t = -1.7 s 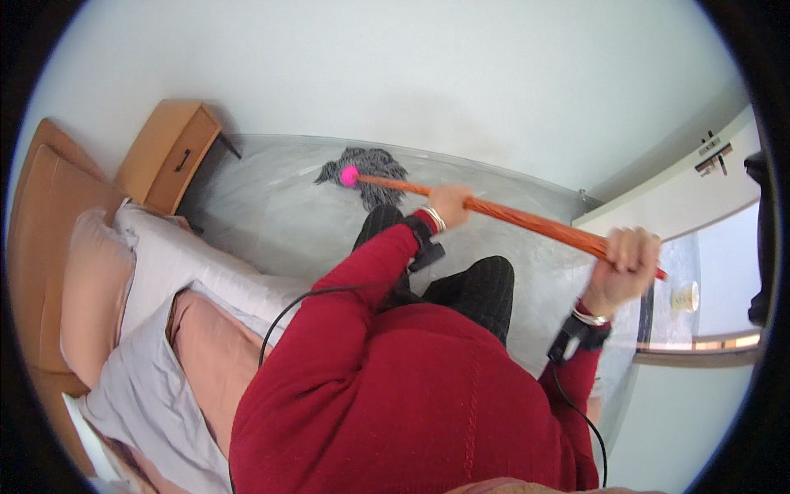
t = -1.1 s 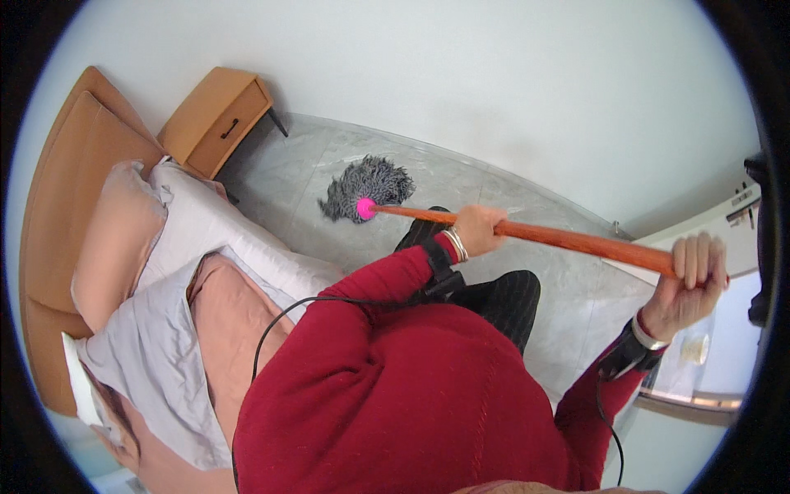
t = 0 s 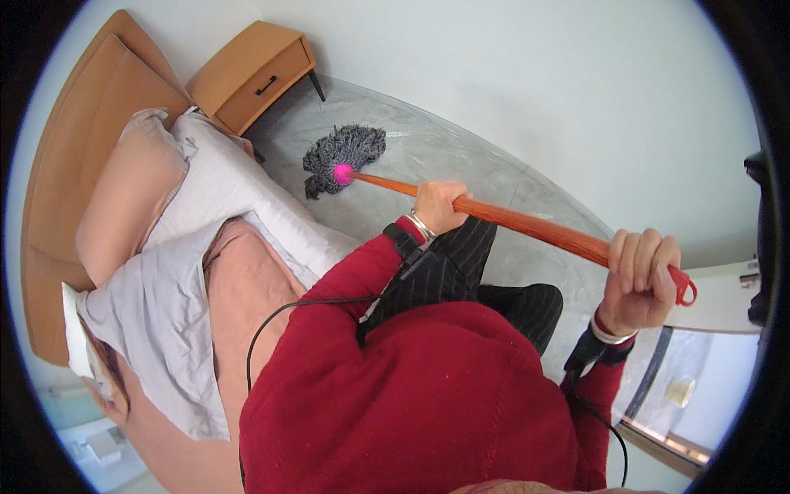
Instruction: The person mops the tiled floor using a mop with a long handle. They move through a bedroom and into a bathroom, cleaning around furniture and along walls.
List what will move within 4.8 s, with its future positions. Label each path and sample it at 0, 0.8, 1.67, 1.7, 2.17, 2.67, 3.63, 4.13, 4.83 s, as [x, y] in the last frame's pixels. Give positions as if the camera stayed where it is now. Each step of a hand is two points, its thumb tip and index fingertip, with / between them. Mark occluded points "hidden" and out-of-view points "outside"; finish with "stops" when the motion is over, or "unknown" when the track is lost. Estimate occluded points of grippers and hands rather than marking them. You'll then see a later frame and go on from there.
gray string mop with orange handle: [426, 194] [400, 199] [597, 231] [602, 232] [668, 215] [718, 279] [721, 392] [710, 400] [703, 434]
left hand: [463, 203]/[460, 198] [408, 200]/[405, 192] [594, 258]/[592, 251] [595, 259]/[593, 251] [612, 240]/[608, 234] [643, 287]/[645, 284] [692, 404]/[695, 400] [690, 389]/[690, 390] [690, 426]/[689, 427]
right hand: [653, 262]/[648, 276] [568, 260]/[566, 263] [741, 361]/[732, 365] [742, 357]/[733, 361] [755, 279]/[747, 288] unknown

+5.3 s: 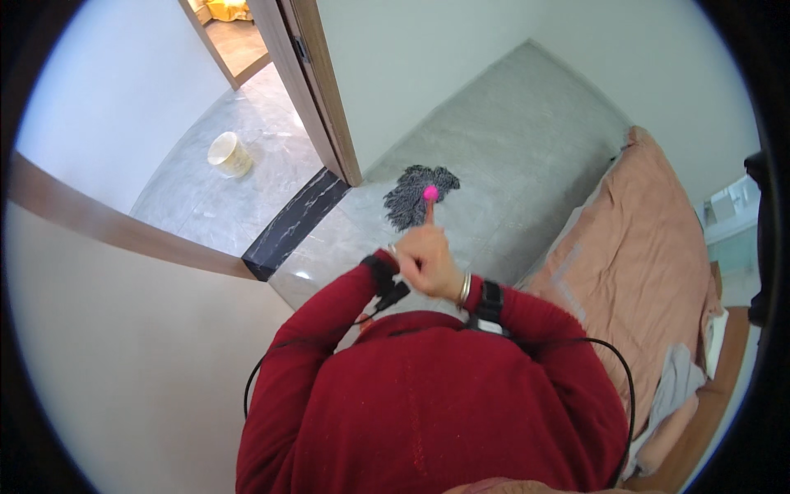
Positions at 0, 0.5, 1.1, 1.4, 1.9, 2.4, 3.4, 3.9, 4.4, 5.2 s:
gray string mop with orange handle: [430, 219] [440, 164] [439, 116] [425, 107] [417, 112] [445, 150] [493, 241] [546, 167] [564, 158] [586, 124]
left hand: [435, 254]/[438, 249] [451, 213]/[453, 209] [435, 157]/[437, 157] [422, 143]/[422, 142] [414, 152]/[418, 145] [446, 203]/[455, 199] [462, 297]/[463, 302] [533, 212]/[538, 210] [550, 204]/[552, 201] [581, 156]/[582, 155]
right hand: [400, 263]/[412, 267] [431, 201]/[437, 205] [407, 138]/[411, 142] [392, 114]/[394, 118] [375, 126]/[381, 134] [428, 167]/[437, 184] [476, 305]/[470, 309] [548, 185]/[544, 187] [558, 176]/[559, 182] [588, 130]/[588, 133]

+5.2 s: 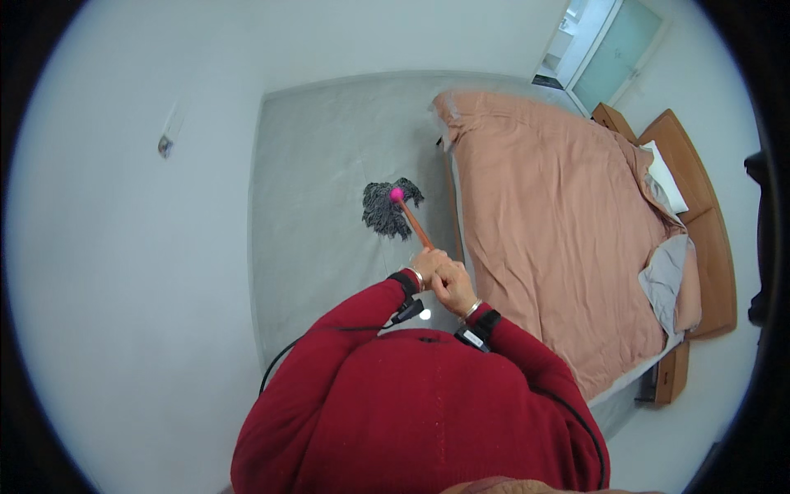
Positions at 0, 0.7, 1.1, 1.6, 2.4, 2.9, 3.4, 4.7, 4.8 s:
gray string mop with orange handle: [417, 227] [408, 101] [390, 86] [363, 55] [341, 49] [330, 34] [329, 41] [392, 87] [394, 84]
left hand: [445, 279]/[445, 272] [428, 141]/[424, 134] [402, 125]/[399, 122] [370, 82]/[369, 81] [351, 75]/[349, 75] [341, 59]/[340, 59] [331, 78]/[334, 75] [395, 122]/[398, 123] [399, 116]/[402, 117]
right hand: [434, 277]/[437, 282] [408, 106]/[415, 112] [378, 113]/[386, 117] [345, 54]/[352, 58] [317, 53]/[324, 55] [305, 33]/[312, 34] [301, 35]/[304, 37] [393, 104]/[396, 109] [398, 97]/[401, 103]

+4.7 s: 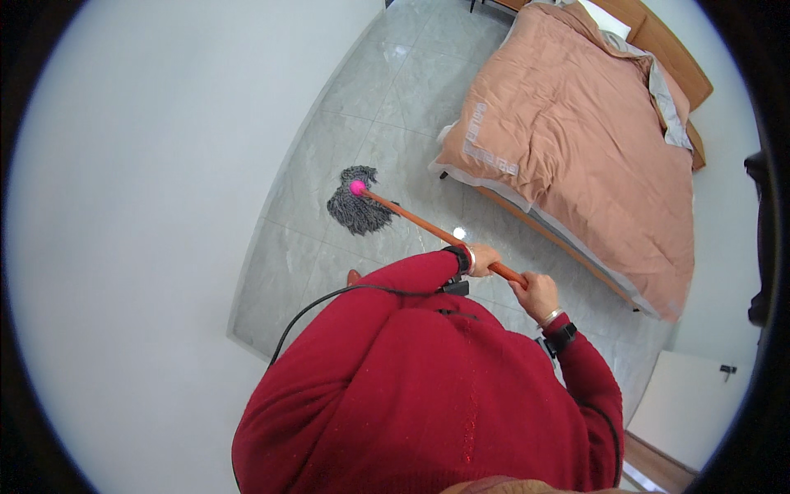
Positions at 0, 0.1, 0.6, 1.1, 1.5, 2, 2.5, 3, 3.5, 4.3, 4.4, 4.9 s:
gray string mop with orange handle: [426, 225] [417, 213] [395, 193] [380, 192] [350, 167] [337, 200] [352, 216] [362, 211] [383, 203] [411, 187] [415, 182] [426, 159]
left hand: [492, 272]/[491, 266] [484, 258]/[483, 253] [465, 220]/[466, 215] [448, 215]/[449, 210] [406, 162]/[407, 161] [370, 185]/[369, 185] [394, 208]/[390, 206] [392, 217]/[391, 217] [405, 227]/[406, 226] [425, 230]/[429, 232] [428, 225]/[432, 226] [438, 194]/[439, 194]
right hand: [513, 283]/[522, 284] [504, 265]/[514, 266] [499, 223]/[508, 221] [485, 214]/[496, 214] [414, 140]/[426, 141] [372, 176]/[379, 171] [405, 200]/[411, 196] [428, 203]/[434, 198] [437, 250]/[446, 253] [414, 255]/[412, 263] [419, 248]/[417, 256] [431, 204]/[428, 212]

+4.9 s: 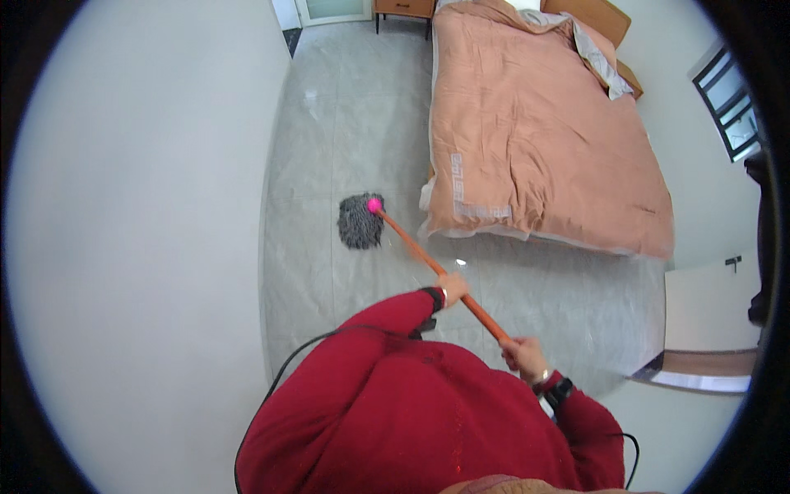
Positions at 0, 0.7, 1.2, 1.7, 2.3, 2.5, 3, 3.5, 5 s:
gray string mop with orange handle: [431, 262] [358, 260] [369, 297] [374, 327] [371, 229] [376, 224] [380, 240] [385, 244] [363, 162]
left hand: [458, 292]/[458, 291] [377, 310]/[382, 302] [385, 350]/[391, 344] [373, 381]/[374, 380] [372, 271]/[374, 272] [376, 269]/[379, 269] [368, 314]/[373, 316] [368, 326]/[374, 328] [375, 228]/[380, 227]
right hand: [501, 342]/[503, 354] [376, 356]/[377, 364] [392, 415]/[389, 424] [374, 451]/[362, 449] [352, 311]/[347, 319] [360, 292]/[354, 296] [360, 333]/[349, 335] [362, 347]/[349, 351] [357, 231]/[368, 236]

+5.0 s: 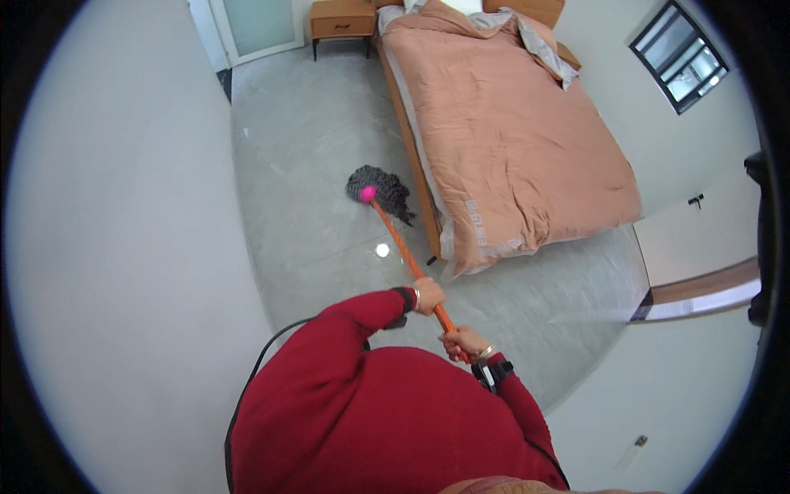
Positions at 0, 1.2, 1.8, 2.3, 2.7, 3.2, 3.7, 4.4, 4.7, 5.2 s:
gray string mop with orange handle: [407, 257] [430, 281] [384, 190] [356, 122] [356, 86] [360, 65] [374, 72] [395, 86] [387, 87] [367, 50]
left hand: [429, 307]/[433, 304] [470, 340]/[471, 337] [396, 235]/[396, 232] [360, 154]/[361, 153] [360, 118]/[362, 117] [360, 103]/[358, 103] [361, 105]/[359, 106] [389, 138]/[389, 138] [393, 131]/[394, 134] [370, 82]/[372, 85]
right hand: [441, 339]/[452, 341] [503, 367]/[503, 365] [418, 247]/[423, 256] [374, 150]/[378, 161] [387, 100]/[392, 108] [413, 41]/[409, 53] [421, 54]/[416, 58] [455, 59]/[448, 65] [468, 69]/[453, 79] [400, 39]/[397, 43]

